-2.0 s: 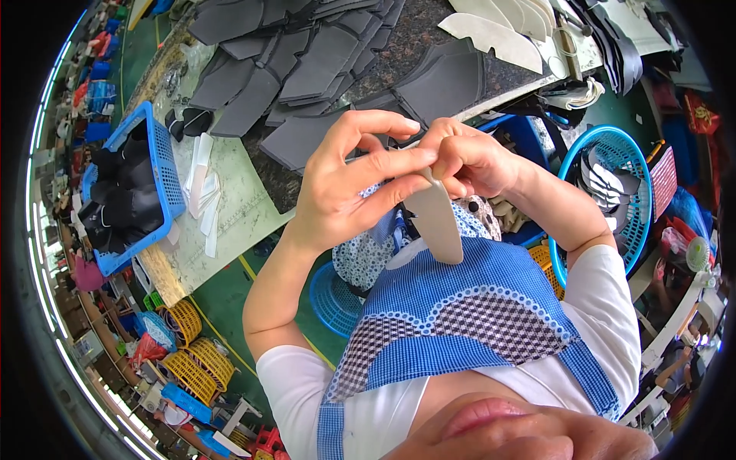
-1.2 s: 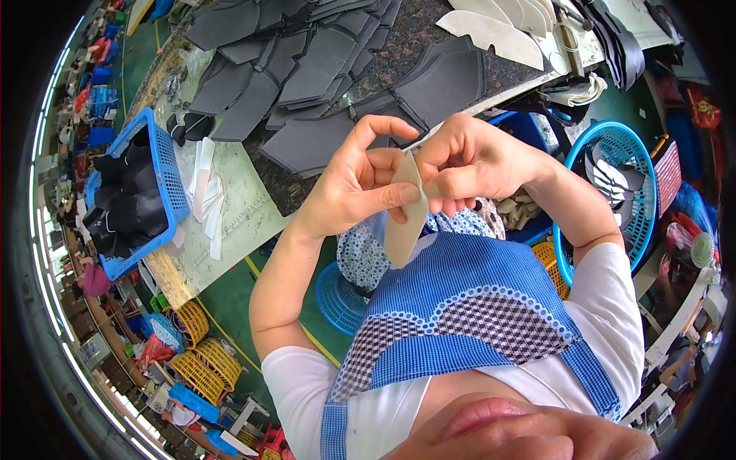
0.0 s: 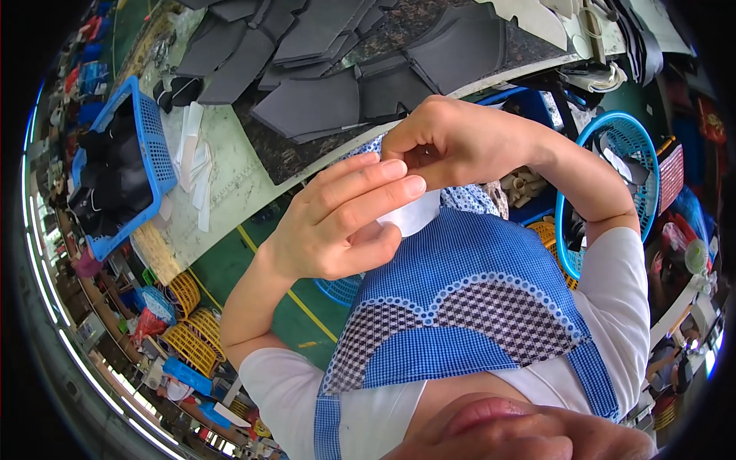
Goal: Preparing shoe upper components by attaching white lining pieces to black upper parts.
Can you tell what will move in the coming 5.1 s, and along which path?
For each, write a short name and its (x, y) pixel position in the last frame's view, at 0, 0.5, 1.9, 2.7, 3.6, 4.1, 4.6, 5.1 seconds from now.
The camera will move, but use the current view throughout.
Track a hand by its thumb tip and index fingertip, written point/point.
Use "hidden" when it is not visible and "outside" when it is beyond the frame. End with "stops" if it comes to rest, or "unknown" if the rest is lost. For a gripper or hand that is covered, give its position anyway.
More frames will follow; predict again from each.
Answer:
white lining piece: (411, 212) (401, 208) (413, 213) (396, 88) (397, 92) (393, 94) hidden hidden
white lining piece: (527, 16) (527, 16) (527, 16) (527, 16) (527, 16) outside (543, 32) (431, 149)
black shoe upper: hidden hidden hidden hidden outside outside (377, 71) (377, 71)
left hand: (386, 214)/(388, 227) (380, 223)/(373, 238) (384, 225)/(354, 228) (349, 89)/(333, 95) outside (272, 1)/outside (413, 117)/(387, 66) (424, 128)/(409, 98)
right hand: (408, 186)/(398, 180) (498, 128)/(488, 132) (543, 169)/(549, 169) (439, 79)/(459, 76) (475, 68)/(495, 64) (520, 15)/outside (544, 28)/(535, 28) (446, 130)/(436, 124)

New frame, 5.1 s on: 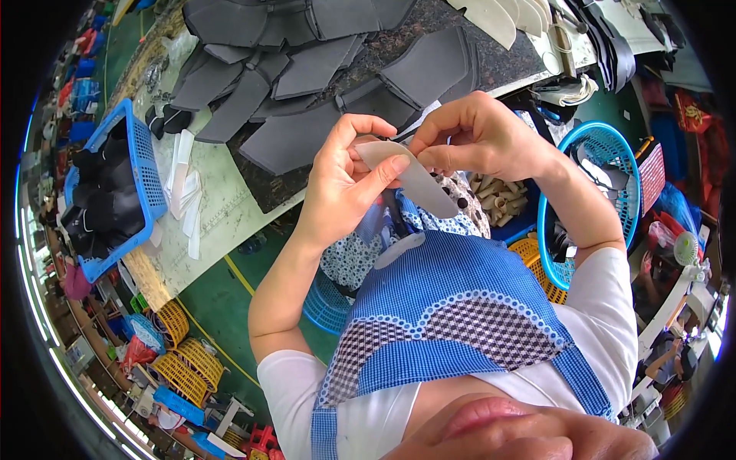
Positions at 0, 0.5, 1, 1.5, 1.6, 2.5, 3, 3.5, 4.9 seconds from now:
white lining piece: (412, 176) (455, 211) (399, 216) (371, 113) (371, 113) (385, 113) hidden hidden hidden
white lining piece: (483, 17) (483, 17) (483, 17) (483, 17) (483, 17) (478, 0) (515, 1) (367, 126) (406, 224)
black shoe upper: (293, 20) (293, 20) hidden hidden hidden (310, 4) (364, 101) (365, 108) (365, 108)
left hand: (406, 157)/(392, 129) (419, 186)/(423, 153) (378, 234)/(351, 236) (345, 122)/(329, 126) (349, 122)/(329, 122) (282, 23)/(288, 11) (390, 149)/(384, 110) (386, 132)/(356, 84) (380, 241)/(384, 238)
right hand: (427, 158)/(418, 152) (433, 178)/(431, 190) (534, 160)/(543, 166) (409, 100)/(438, 87) (407, 102)/(439, 89) (483, 30)/(502, 9) (532, 12)/(525, 18) (460, 134)/(457, 120) (487, 137)/(480, 140)

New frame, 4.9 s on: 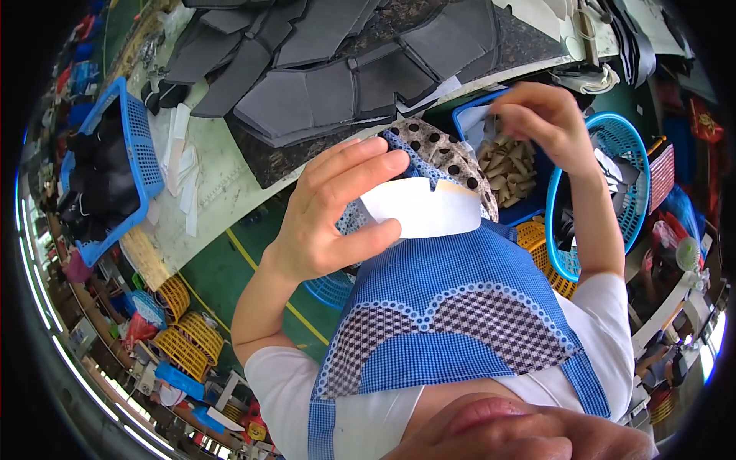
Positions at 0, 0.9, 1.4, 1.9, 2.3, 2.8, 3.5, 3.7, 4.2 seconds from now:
white lining piece: (421, 208) (420, 199) (418, 209) (444, 202) (431, 149) (390, 82) (397, 79) stops
white lining piece: (529, 14) (529, 14) (529, 14) (529, 14) (529, 14) (529, 14) outside (510, 1) outside
left hand: (387, 221)/(393, 219) (389, 221)/(379, 236) (392, 227)/(385, 238) (403, 228)/(370, 230) (390, 153)/(354, 150) (356, 98)/(320, 94) (284, 7)/outside outside (314, 11)/outside
right hand: (506, 116)/(497, 118) (518, 156)/(521, 159) (452, 192)/(443, 186) (530, 141)/(523, 140) (488, 154)/(476, 133) (422, 75)/(442, 60) (532, 25)/(551, 17) (531, 28)/(550, 17) (599, 26)/(585, 19)

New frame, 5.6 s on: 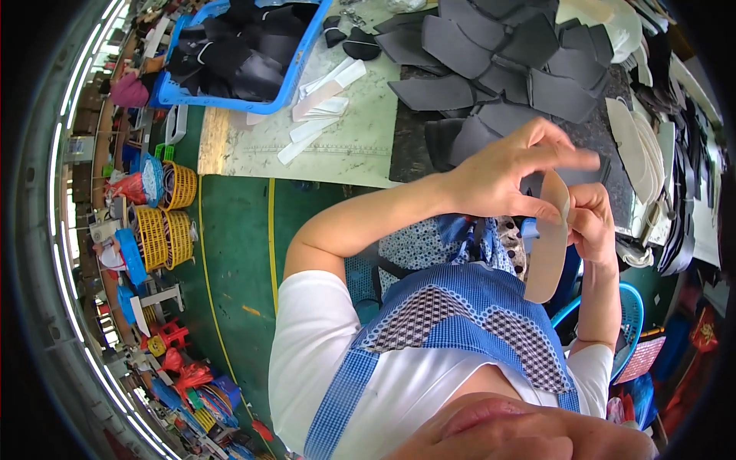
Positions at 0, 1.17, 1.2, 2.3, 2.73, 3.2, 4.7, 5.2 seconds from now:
white lining piece: (549, 236) (526, 173) (524, 172) (516, 164) (516, 164) (516, 164) hidden hidden
white lining piece: (627, 147) (627, 147) (627, 147) (622, 131) (629, 137) (637, 146) (557, 220) (576, 252)
black shoe upper: hidden hidden hidden (489, 84) (494, 80) (533, 41) (562, 160) (562, 160)
left hand: (560, 210)/(580, 170) (514, 163)/(496, 148) (512, 162)/(495, 149) (476, 84)/(489, 62) (476, 91)/(488, 64) (494, 47)/(498, 38) (553, 206)/(550, 203) (556, 234)/(572, 221)
right hand: (568, 211)/(561, 224) (554, 182)/(577, 198) (552, 181)/(576, 197) (626, 152)/(640, 145) (636, 150)/(637, 158) (647, 148)/(641, 160) (565, 219)/(559, 217) (566, 238)/(559, 251)

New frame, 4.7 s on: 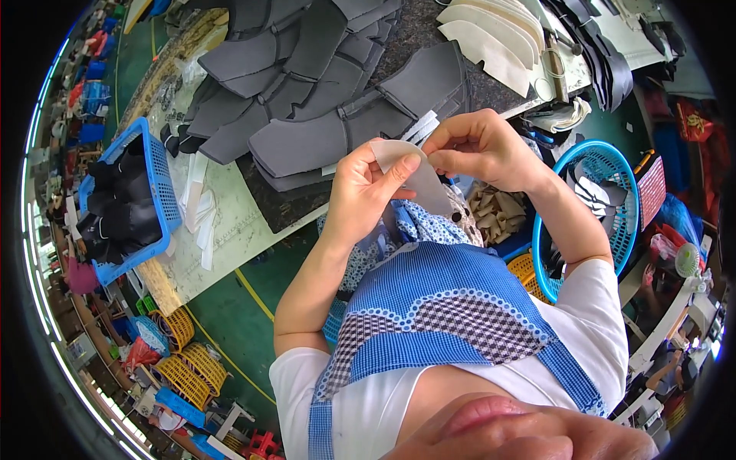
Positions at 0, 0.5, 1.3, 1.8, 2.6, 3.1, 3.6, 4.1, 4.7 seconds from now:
white lining piece: (414, 175) (444, 202) (393, 223) (370, 118) (359, 135) (364, 140) (387, 124) hidden hidden
white lining piece: (488, 55) (488, 55) (488, 55) (488, 55) (488, 55) (488, 55) (486, 46) (394, 136) (426, 212)
black shoe upper: hidden hidden hidden hidden hidden hidden (295, 86) (350, 118) (350, 118)
left hand: (413, 157)/(416, 152) (430, 184)/(433, 161) (387, 233)/(366, 233) (350, 121)/(331, 131) (340, 149)/(301, 148) (352, 128)/(331, 105) (339, 112)/(350, 87) (387, 126)/(383, 122) (410, 180)/(417, 148)
right hand: (434, 159)/(432, 160) (443, 180)/(448, 196) (474, 247)/(449, 193) (410, 114)/(440, 116) (392, 133)/(411, 117) (419, 123)/(458, 103) (497, 74)/(515, 50) (437, 132)/(431, 124) (422, 175)/(432, 198)

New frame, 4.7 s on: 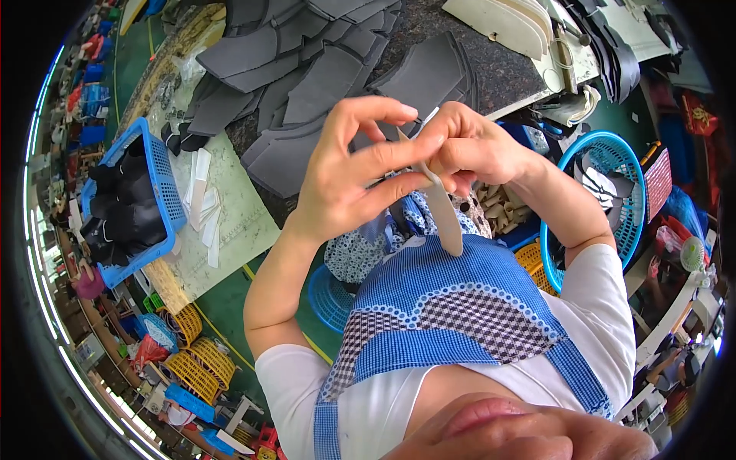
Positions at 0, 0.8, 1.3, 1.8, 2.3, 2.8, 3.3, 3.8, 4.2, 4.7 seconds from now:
white lining piece: (438, 205) (397, 208) (375, 122) (378, 125) (403, 136) (540, 193) (596, 243) hidden hidden hidden
black shoe upper: (357, 113) (357, 113) (357, 113) (357, 113) (401, 120) (545, 187) (598, 238) hidden hidden hidden
black shoe upper: hidden hidden hidden hidden hidden hidden (307, 25) (299, 19) (300, 5) (383, 120)
left hand: (421, 171)/(429, 138) (391, 239)/(357, 238) (350, 133)/(329, 141) (398, 186)/(388, 136) (388, 148)/(356, 106) (455, 203)/(460, 144) (417, 143)/(415, 111) (311, 57)/(305, 32) (264, 31)/(265, 18) (390, 157)/(390, 138)
right hand: (433, 166)/(443, 189) (476, 235)/(448, 183) (404, 114)/(446, 101) (416, 115)/(454, 88) (428, 180)/(413, 171) (536, 185)/(524, 170) (584, 239)/(581, 243) (630, 197)/(636, 194) (516, 42)/(531, 24) (508, 37)/(527, 19)

